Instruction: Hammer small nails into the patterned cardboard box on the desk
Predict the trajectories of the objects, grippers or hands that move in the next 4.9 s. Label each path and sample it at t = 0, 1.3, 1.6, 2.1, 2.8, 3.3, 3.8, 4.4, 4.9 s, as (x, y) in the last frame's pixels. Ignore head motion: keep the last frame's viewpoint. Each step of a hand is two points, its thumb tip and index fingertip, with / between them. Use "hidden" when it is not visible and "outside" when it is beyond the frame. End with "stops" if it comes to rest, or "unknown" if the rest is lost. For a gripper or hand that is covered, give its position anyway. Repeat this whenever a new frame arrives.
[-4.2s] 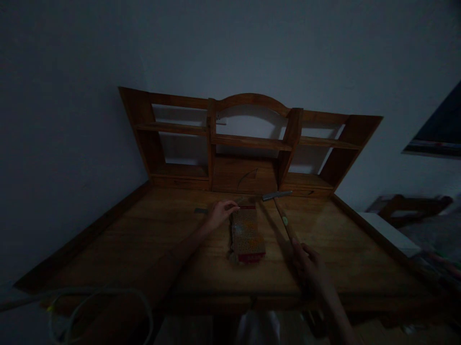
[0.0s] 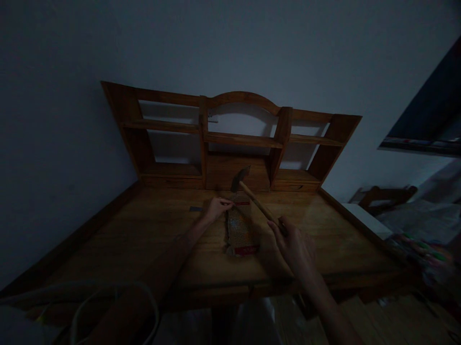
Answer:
wooden-handled hammer: (259, 205) (260, 218) (262, 214) (304, 213) (306, 216) (306, 216) (300, 216) (293, 213) (289, 213)
small metal nail: hidden hidden hidden hidden hidden (209, 194) (222, 198) (230, 204) (234, 208)
left hand: (233, 205)/(233, 204) (234, 208)/(232, 206) (234, 208)/(233, 207) (223, 195)/(223, 196) (196, 206)/(192, 206) (208, 194)/(208, 193) (222, 196)/(223, 196) (231, 203)/(228, 200) (235, 208)/(232, 207)
right hand: (272, 225)/(278, 227) (273, 234)/(278, 236) (275, 233)/(279, 235) (307, 233)/(301, 249) (307, 233)/(305, 247) (307, 233)/(305, 248) (301, 236)/(296, 247) (296, 235)/(293, 250) (292, 236)/(291, 252)

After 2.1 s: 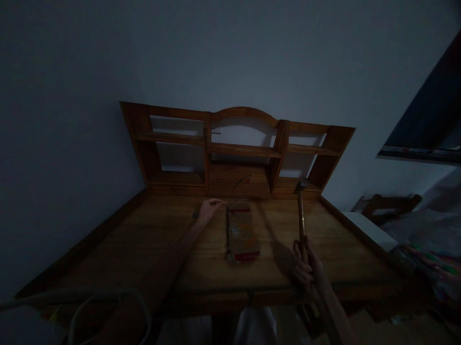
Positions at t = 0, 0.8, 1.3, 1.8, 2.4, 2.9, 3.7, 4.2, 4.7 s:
wooden-handled hammer: (301, 220) (303, 224) (303, 224) (298, 223) (290, 221) (287, 220) (288, 221) (283, 218) (266, 215)
small metal nail: hidden hidden (211, 201) (223, 205) (231, 211) (234, 216) stops
left hand: (224, 203)/(224, 204) (198, 213)/(194, 213) (210, 202)/(210, 201) (223, 203)/(224, 203) (231, 210)/(229, 208) (235, 215)/(233, 214) stops
right hand: (304, 240)/(298, 257) (305, 241)/(302, 255) (305, 240)/(302, 256) (299, 244)/(294, 254) (293, 242)/(291, 258) (290, 243)/(289, 260) (290, 244)/(291, 261) (288, 241)/(293, 246) (279, 239)/(287, 240)

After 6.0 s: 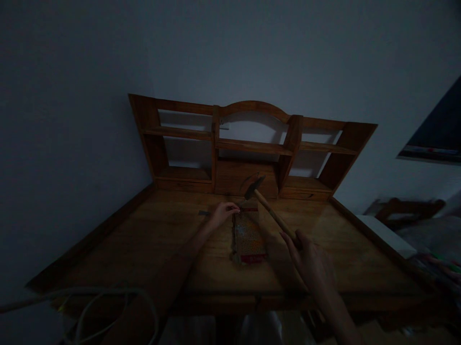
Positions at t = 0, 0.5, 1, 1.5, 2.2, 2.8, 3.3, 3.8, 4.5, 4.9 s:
wooden-handled hammer: (275, 216) (267, 225) (284, 218) (304, 220) (304, 222) (303, 221) (301, 221) stops
small metal nail: hidden hidden hidden hidden hidden hidden hidden (209, 216) (229, 221) (238, 209)
left hand: (240, 211)/(240, 211) (241, 214)/(240, 213) (240, 212)/(240, 213) (227, 198)/(226, 197) (209, 215)/(205, 212) (209, 216)/(203, 214) unknown
right hand: (287, 239)/(294, 245) (282, 243)/(289, 249) (293, 240)/(296, 250) (306, 242)/(311, 258) (308, 245)/(309, 258) (307, 245)/(307, 259) (306, 244)/(305, 256) unknown

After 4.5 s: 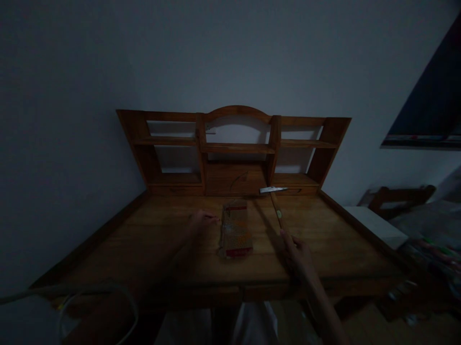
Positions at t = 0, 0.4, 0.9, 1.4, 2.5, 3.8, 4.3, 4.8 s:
wooden-handled hammer: (279, 215) (278, 214) (277, 215) (277, 215) (276, 215) (255, 223) (262, 217) (278, 213)
small metal nail: (217, 219) (225, 208) (225, 212) (229, 218) (230, 220) (229, 220) (229, 220) hidden
left hand: (218, 219)/(217, 222) (223, 207)/(225, 208) (223, 211)/(224, 212) (229, 217)/(229, 217) (231, 217)/(229, 218) (230, 218)/(228, 219) (230, 217)/(229, 218) (220, 205)/(222, 207)
right hand: (284, 235)/(286, 247) (283, 234)/(286, 247) (281, 234)/(284, 247) (281, 234)/(284, 247) (280, 234)/(281, 247) (266, 245)/(275, 246) (270, 240)/(276, 247) (281, 230)/(286, 246)

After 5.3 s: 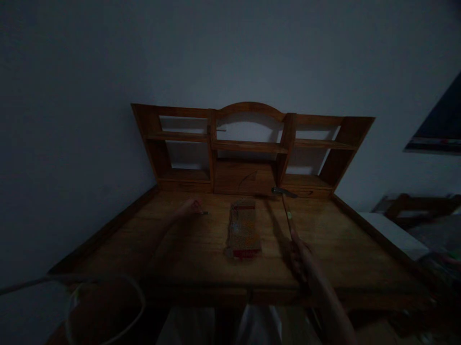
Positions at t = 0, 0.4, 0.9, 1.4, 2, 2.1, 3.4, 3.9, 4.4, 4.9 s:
wooden-handled hammer: (290, 216) (288, 217) (287, 216) (286, 216) (282, 216) (283, 216) (275, 223) (268, 220) stops
small metal nail: hidden hidden (204, 212) (215, 220) (236, 217) (237, 218) (237, 221) stops
right hand: (293, 236)/(296, 251) (292, 235)/(296, 250) (291, 234)/(295, 250) (292, 234)/(294, 250) (288, 235)/(291, 249) (288, 235)/(290, 249) (294, 249)/(302, 251) (285, 250)/(293, 247) stops

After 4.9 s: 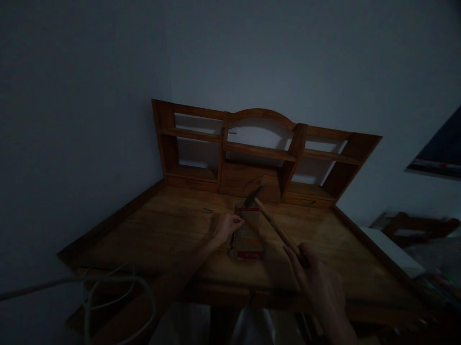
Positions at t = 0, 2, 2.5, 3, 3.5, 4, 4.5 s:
wooden-handled hammer: (275, 226) hidden (282, 223) stops
small metal nail: hidden hidden hidden (208, 210) (218, 220) (238, 220) (242, 223)
left hand: (244, 221)/(243, 222) (219, 207)/(218, 206) (209, 213)/(206, 210) (209, 209)/(205, 208) (218, 217)/(217, 215) (238, 219)/(236, 218) (242, 222)/(241, 222)

